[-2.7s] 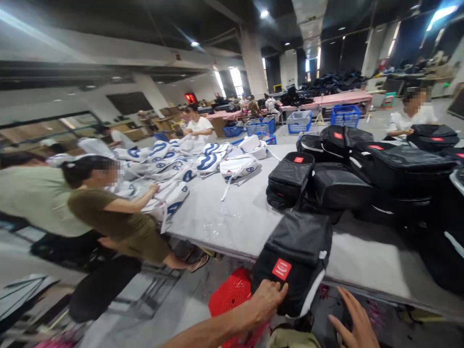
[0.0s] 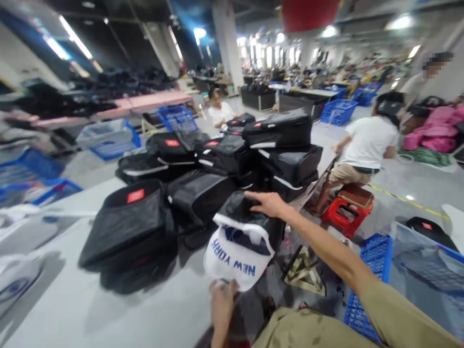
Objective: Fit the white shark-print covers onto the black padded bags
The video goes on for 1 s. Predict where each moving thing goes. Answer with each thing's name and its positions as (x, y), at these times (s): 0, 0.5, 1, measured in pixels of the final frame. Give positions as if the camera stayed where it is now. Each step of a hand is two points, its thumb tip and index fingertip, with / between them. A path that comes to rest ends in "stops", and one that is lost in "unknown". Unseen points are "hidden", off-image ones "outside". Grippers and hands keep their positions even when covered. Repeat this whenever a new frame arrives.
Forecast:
black padded bag with white printed cover: (243, 237) (244, 231) (269, 247)
right hand: (252, 209)/(246, 192) (240, 235)/(246, 207) (291, 246)/(287, 232)

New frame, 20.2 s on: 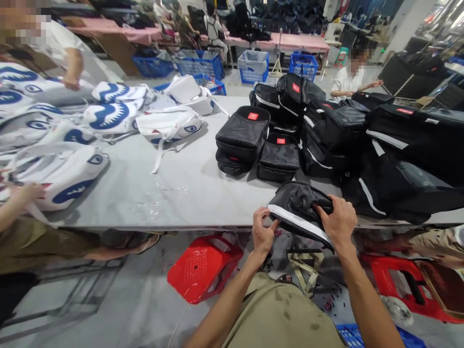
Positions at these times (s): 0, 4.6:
black padded bag with white printed cover: (301, 213) (375, 295)
left hand: (278, 218)/(269, 212) (432, 295)/(393, 274)
right hand: (318, 203)/(328, 197) (437, 347)/(405, 329)

